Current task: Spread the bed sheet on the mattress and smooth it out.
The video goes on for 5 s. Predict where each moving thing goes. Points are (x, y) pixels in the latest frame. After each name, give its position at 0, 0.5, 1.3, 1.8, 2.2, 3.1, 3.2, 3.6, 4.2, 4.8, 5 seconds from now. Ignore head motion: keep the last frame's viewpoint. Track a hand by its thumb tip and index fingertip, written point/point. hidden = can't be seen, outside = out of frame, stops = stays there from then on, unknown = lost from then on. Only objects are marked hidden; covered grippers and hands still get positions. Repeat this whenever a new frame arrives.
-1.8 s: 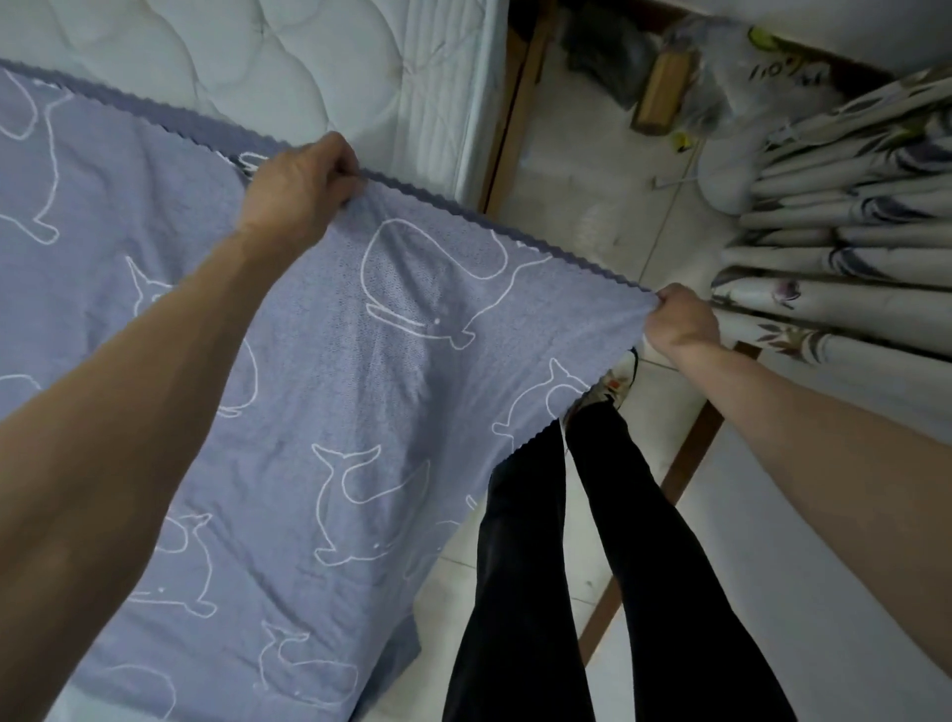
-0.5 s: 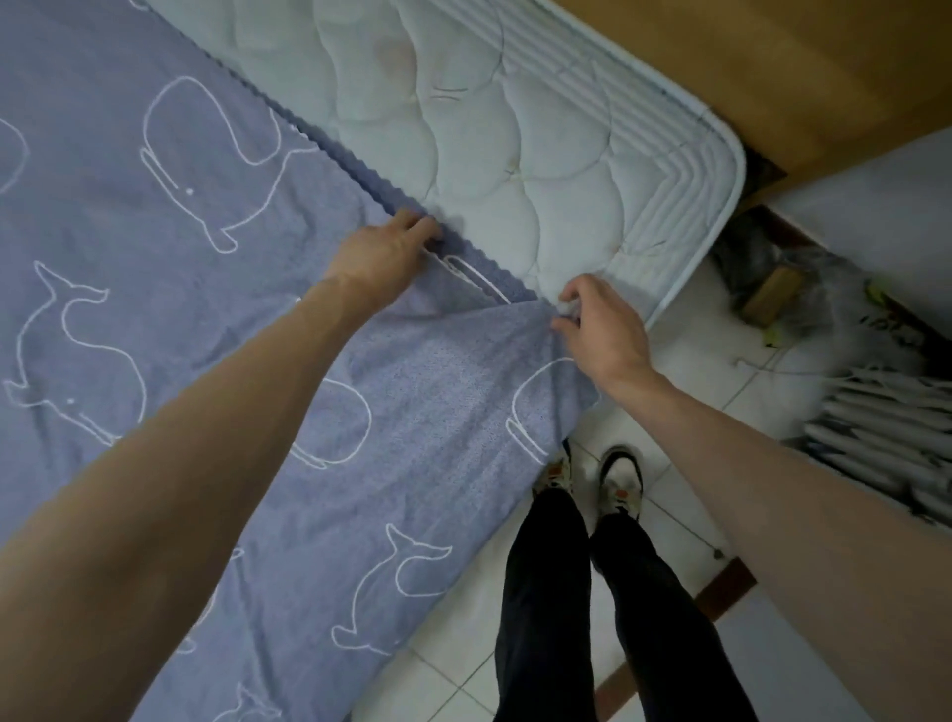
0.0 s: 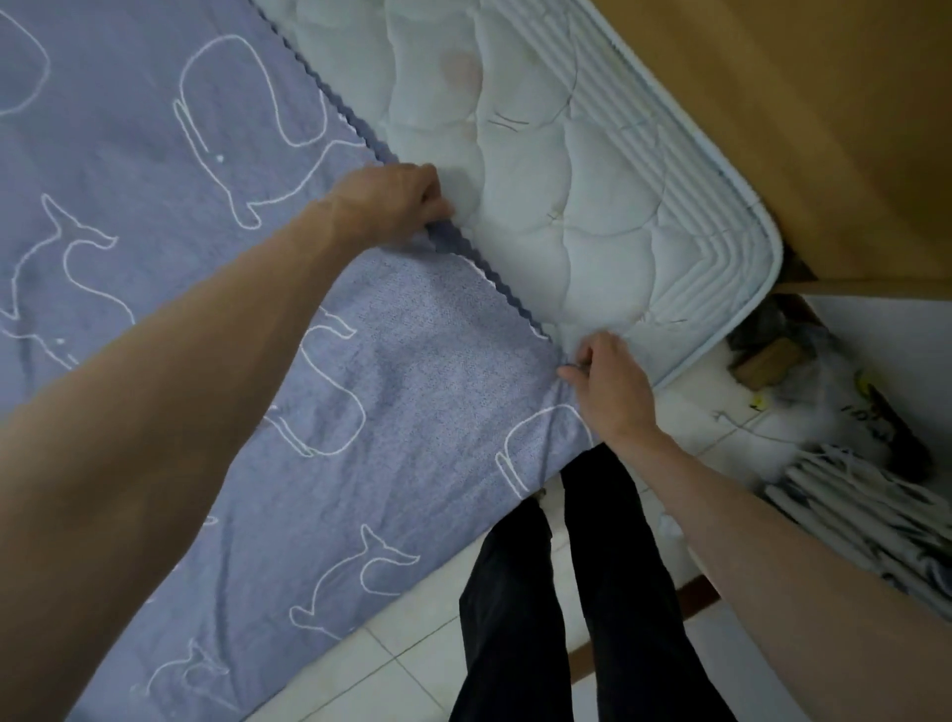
purple whale-print bed sheet: (164, 283) (146, 256) (165, 279) (167, 281) (175, 294) (185, 306) (190, 306) (183, 306) (201, 316) (189, 294) (178, 279)
left hand: (450, 203)/(424, 201) (373, 169)/(360, 167) (355, 145)/(346, 165) (357, 123)/(351, 163) (384, 189)/(372, 212) (435, 232)/(401, 239) (419, 224)/(402, 235) (390, 181)/(389, 197) (398, 168)/(397, 189) (403, 150)/(402, 184) (393, 143)/(386, 169)
right hand: (564, 368)/(583, 367) (561, 367)/(585, 363) (560, 367)/(587, 352) (564, 366)/(591, 348) (563, 365)/(592, 345) (563, 364)/(592, 343) (562, 364)/(593, 343) (563, 362)/(594, 339) (564, 363)/(587, 349) (522, 308)/(528, 293) (433, 277)/(423, 245)

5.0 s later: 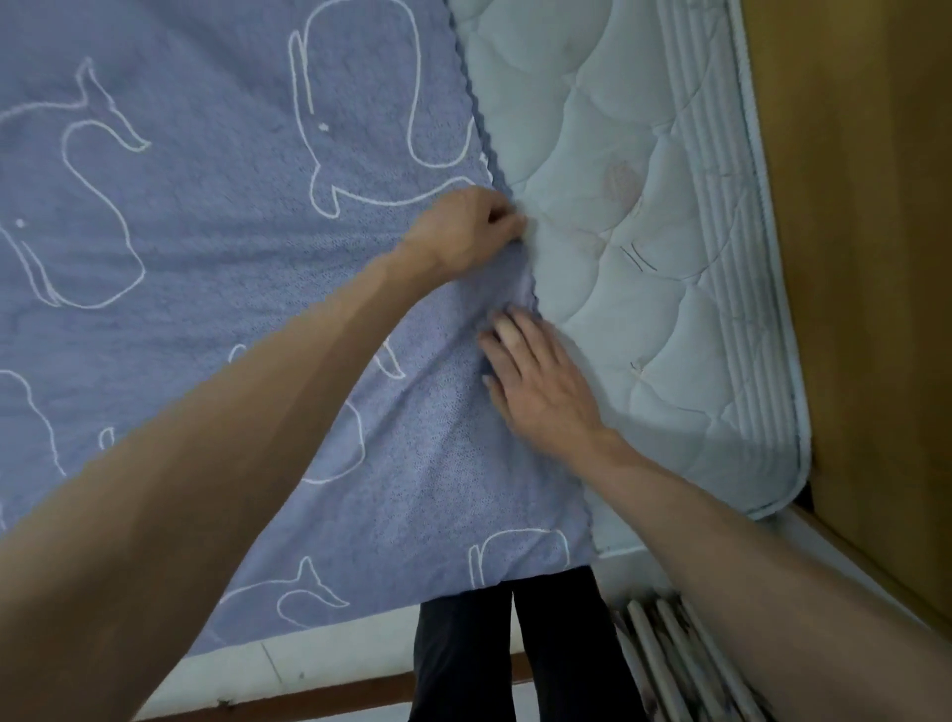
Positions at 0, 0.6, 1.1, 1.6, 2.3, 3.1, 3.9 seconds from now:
purple whale-print bed sheet: (216, 260) (221, 228) (217, 188) (202, 112) (174, 29) outside (206, 13)
left hand: (517, 217)/(494, 234) (460, 110)/(446, 123) (464, 58)/(449, 76) outside outside outside outside
right hand: (493, 367)/(496, 326) (495, 348)/(494, 279) (501, 321)/(490, 255) (455, 221)/(405, 173) (456, 211)/(403, 154) (395, 7)/outside (402, 0)/outside

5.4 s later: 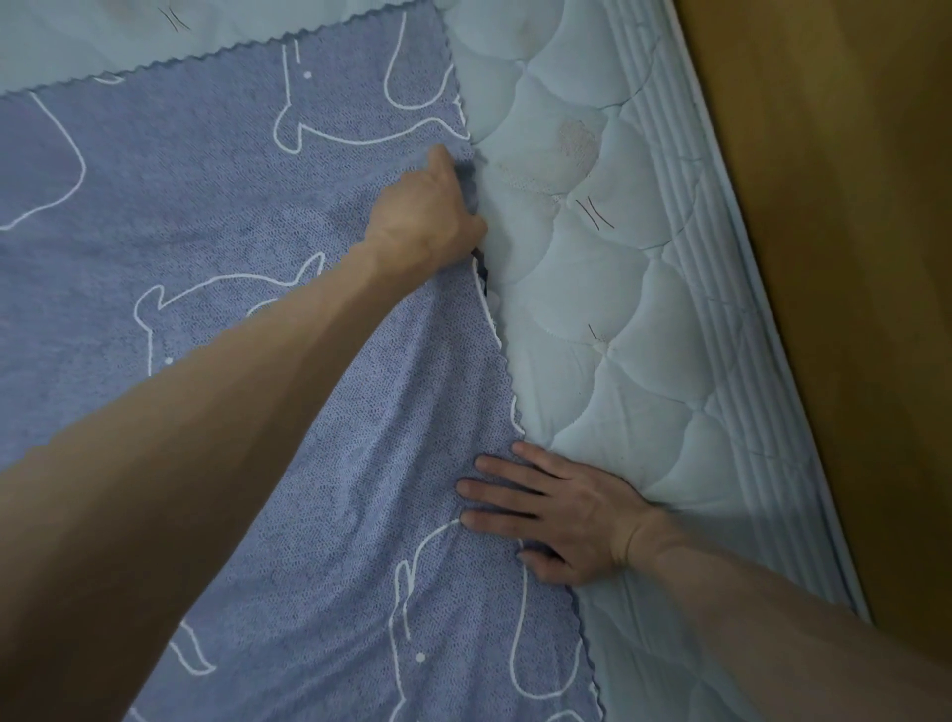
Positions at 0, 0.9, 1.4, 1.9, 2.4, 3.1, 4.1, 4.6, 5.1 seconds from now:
purple whale-print bed sheet: (312, 491) (326, 504) (339, 538) (222, 486) (234, 471) (317, 329) (320, 327) (308, 325) (322, 327)
left hand: (467, 216)/(440, 187) (504, 231)/(449, 222) (475, 217)/(463, 216) (489, 242)/(468, 210) (482, 233)/(468, 190) outside outside outside outside
right hand: (516, 536)/(465, 496) (516, 531)/(465, 492) (517, 534)/(464, 494) (505, 457)/(475, 403) (521, 222)/(518, 196) (504, 75)/(516, 10) stops

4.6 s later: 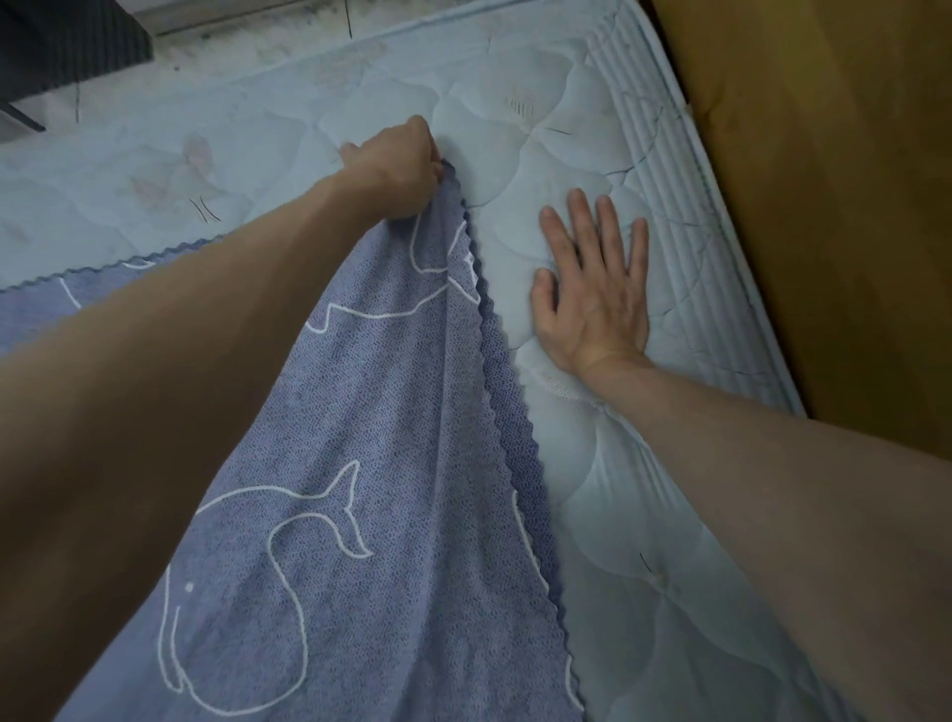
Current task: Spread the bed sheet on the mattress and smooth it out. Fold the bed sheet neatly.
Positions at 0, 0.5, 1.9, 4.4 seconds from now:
purple whale-print bed sheet: (327, 536) (343, 537) (263, 547) hidden
left hand: (434, 162)/(423, 156) (434, 162)/(427, 143) (325, 146)/(314, 152) unknown

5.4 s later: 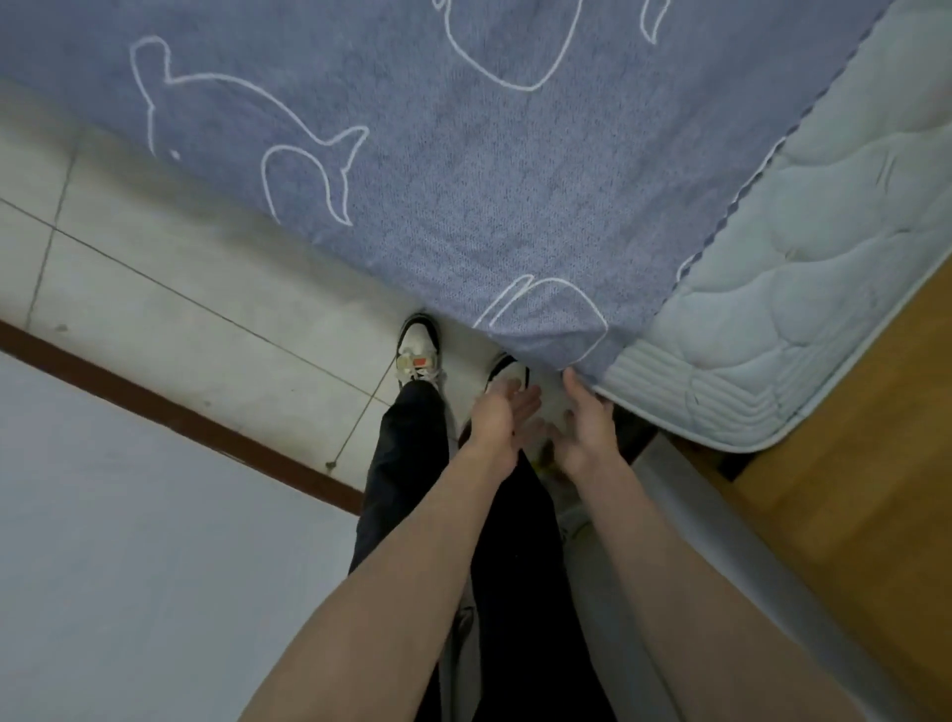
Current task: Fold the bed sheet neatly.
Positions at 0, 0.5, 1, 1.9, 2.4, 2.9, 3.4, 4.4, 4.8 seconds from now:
purple whale-print bed sheet: (446, 134) (480, 214) (454, 214) outside hidden outside outside outside outside
left hand: (513, 381)/(530, 383) (492, 411)/(531, 416) (395, 394)/(447, 380) (97, 395)/(215, 382) outside outside unknown
right hand: (559, 370)/(570, 371) (516, 418)/(520, 421) (475, 433)/(486, 400) (291, 621)/(308, 557) unknown

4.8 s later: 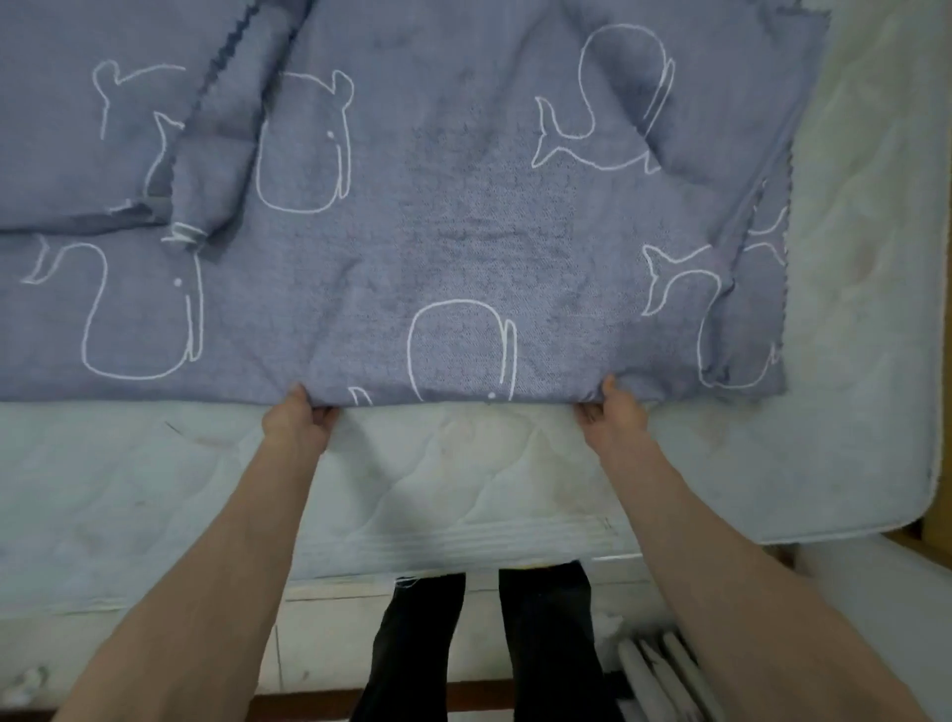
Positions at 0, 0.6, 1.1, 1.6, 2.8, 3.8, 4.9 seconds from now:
purple whale-print bed sheet: (409, 179) (373, 401) (377, 318) (380, 293) (310, 282) (337, 253) (319, 251)
left hand: (318, 378)/(318, 376) (301, 659)/(307, 674) (246, 491)/(198, 486) (78, 383)/(26, 412) outside outside outside
right hand: (596, 373)/(595, 371) (536, 652)/(533, 648) (401, 361)/(401, 315) (389, 297)/(397, 297) (337, 280)/(353, 293) (328, 6)/(351, 31) (329, 15)/(373, 38)

